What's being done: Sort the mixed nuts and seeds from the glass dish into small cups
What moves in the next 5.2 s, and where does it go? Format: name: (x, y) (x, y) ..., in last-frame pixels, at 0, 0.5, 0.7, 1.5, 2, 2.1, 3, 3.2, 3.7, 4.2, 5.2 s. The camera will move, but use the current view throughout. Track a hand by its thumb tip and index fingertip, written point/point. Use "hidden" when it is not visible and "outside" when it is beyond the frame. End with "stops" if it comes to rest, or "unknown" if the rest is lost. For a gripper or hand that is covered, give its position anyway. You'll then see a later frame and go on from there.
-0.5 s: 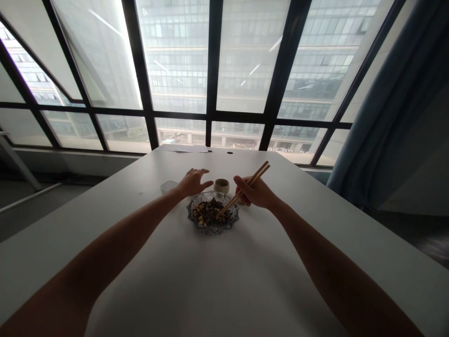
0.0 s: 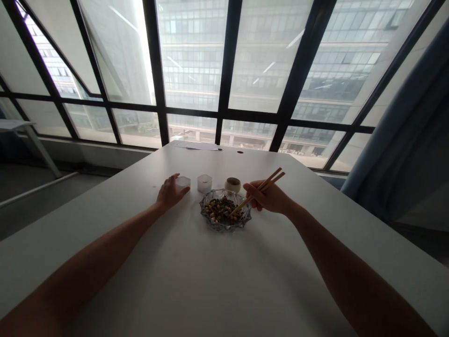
pair of wooden chopsticks: (258, 192) (256, 193) (255, 194) (254, 195) (255, 189) (258, 187) (252, 193) (252, 192) (254, 190) (278, 175) (302, 171)
left hand: (188, 187)/(179, 175) (188, 189)/(180, 174) (188, 189)/(182, 174) (188, 191)/(185, 176) (187, 190)/(183, 175) (186, 189)/(181, 175) (206, 185)/(207, 168) (204, 186)/(210, 170) (207, 189)/(208, 172) (213, 182)/(209, 168) (256, 203)/(260, 176)
right hand: (243, 185)/(249, 200) (239, 190)/(247, 201) (238, 193)/(246, 202) (238, 193)/(245, 202) (245, 177)/(248, 193) (249, 173)/(251, 190) (241, 184)/(244, 198) (240, 184)/(243, 198) (242, 181)/(245, 196) (268, 163)/(267, 180) (289, 158)/(286, 178)

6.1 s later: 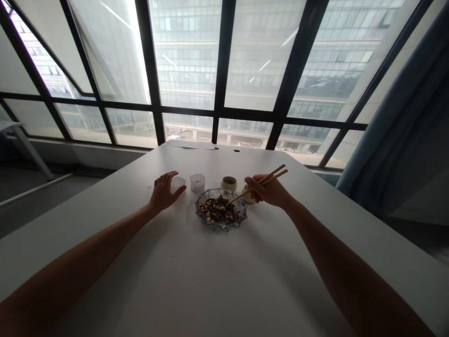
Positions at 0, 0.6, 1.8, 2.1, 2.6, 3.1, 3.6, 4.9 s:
pair of wooden chopsticks: (257, 185) (265, 180) (273, 175) (275, 174) (281, 173) (268, 181) (268, 180) (255, 187)
left hand: (185, 186)/(179, 173) (183, 189)/(175, 174) (199, 185)/(205, 169) (212, 180)/(211, 169) (228, 190)/(232, 173) (228, 189)/(234, 175) (228, 188)/(226, 180) (183, 190)/(173, 175)
right hand: (245, 178)/(250, 191) (256, 167)/(257, 183) (266, 162)/(262, 178) (271, 160)/(265, 177) (273, 160)/(268, 177) (261, 171)/(258, 181) (263, 166)/(258, 183) (254, 173)/(250, 187)

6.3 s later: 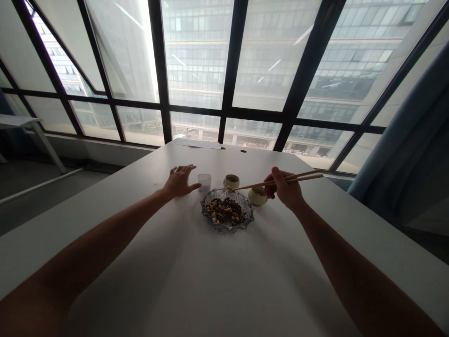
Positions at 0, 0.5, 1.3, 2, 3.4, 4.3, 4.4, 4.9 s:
pair of wooden chopsticks: (279, 182) (281, 181) (262, 185) (268, 204) (265, 217) (263, 216) (263, 214) (267, 211)
left hand: (199, 184)/(196, 167) (204, 185)/(211, 167) (208, 185)/(208, 169) (189, 187)/(178, 172) (189, 188)/(179, 178) (190, 188)/(181, 178) (191, 188)/(182, 177) (192, 192)/(186, 178)
right hand: (273, 166)/(266, 183) (277, 166)/(269, 182) (255, 171)/(249, 187) (259, 190)/(257, 207) (251, 208)/(251, 215) (248, 207)/(253, 219) (250, 206)/(255, 218) (255, 201)/(255, 214)

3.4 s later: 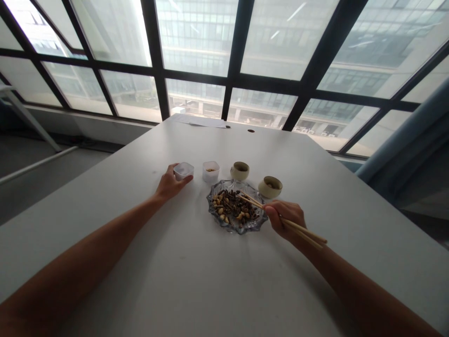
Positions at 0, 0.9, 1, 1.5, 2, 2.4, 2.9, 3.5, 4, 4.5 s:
pair of wooden chopsticks: (282, 218) (280, 217) (280, 215) (285, 211) (286, 211) (285, 214) (289, 200) (230, 185) (279, 184) (272, 192)
translucent plastic cup with dark pieces: (183, 172) (187, 174) (187, 174) (189, 176) (191, 177) stops
left hand: (191, 177)/(179, 165) (193, 177)/(182, 164) (194, 178)/(183, 164) (196, 182)/(188, 165) (196, 184)/(190, 166) (196, 185)/(191, 167) stops
right hand: (267, 207)/(264, 214) (262, 207)/(267, 218) (266, 205)/(268, 217) (272, 200)/(269, 212) (272, 199)/(268, 210) (268, 204)/(269, 218) (290, 187)/(276, 198) (212, 180)/(221, 191) (259, 173)/(263, 190) (252, 186)/(264, 201)

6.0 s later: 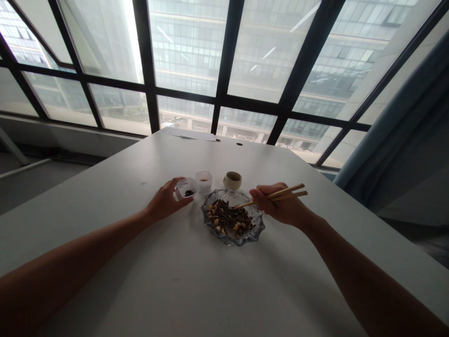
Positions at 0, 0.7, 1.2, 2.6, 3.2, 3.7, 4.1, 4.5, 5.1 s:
pair of wooden chopsticks: (270, 198) (272, 197) (272, 198) (263, 206) (271, 200) (288, 221) (276, 211) (281, 211) (250, 183)
translucent plastic cup with dark pieces: (186, 189) (185, 190) (185, 189) (184, 191) (184, 190) (175, 183) stops
left hand: (191, 198)/(185, 180) (191, 198)/(185, 180) (191, 197)/(186, 180) (192, 198)/(186, 181) (192, 197)/(186, 180) (183, 186)/(170, 173) (205, 187)/(202, 162) (208, 185)/(216, 163) (213, 187)/(214, 164)
right hand: (249, 193)/(262, 210) (251, 192)/(260, 208) (249, 194)/(260, 210) (249, 196)/(247, 212) (275, 182)/(268, 198) (285, 206)/(269, 215) (285, 195)/(271, 207) (290, 196)/(273, 207) (247, 171)/(239, 181)

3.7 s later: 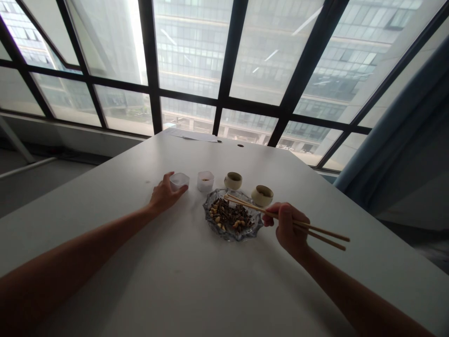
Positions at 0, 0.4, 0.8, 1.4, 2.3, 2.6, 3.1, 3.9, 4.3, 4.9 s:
pair of wooden chopsticks: (285, 219) (275, 210) (279, 210) (250, 183) (279, 213) (275, 212) (270, 207) (268, 208) (275, 219) (273, 211)
translucent plastic cup with dark pieces: (179, 183) (179, 182) (180, 182) (180, 182) (180, 182) (180, 182) (183, 183) (189, 190) (187, 187) (184, 182)
left hand: (186, 186)/(173, 173) (207, 186)/(205, 163) (210, 185)/(217, 164) (214, 187)/(216, 165) (186, 187)/(174, 169) (187, 188)/(173, 170) (187, 190)/(177, 176) (190, 198)/(187, 180) (190, 195)/(183, 178) (195, 181)/(183, 161)
right hand: (282, 204)/(268, 213) (283, 195)/(270, 207) (288, 196)/(271, 207) (247, 172)/(240, 181) (266, 200)/(260, 212) (264, 200)/(258, 211) (274, 193)/(265, 206) (272, 194)/(263, 207) (269, 205)/(259, 214) (276, 197)/(262, 208)

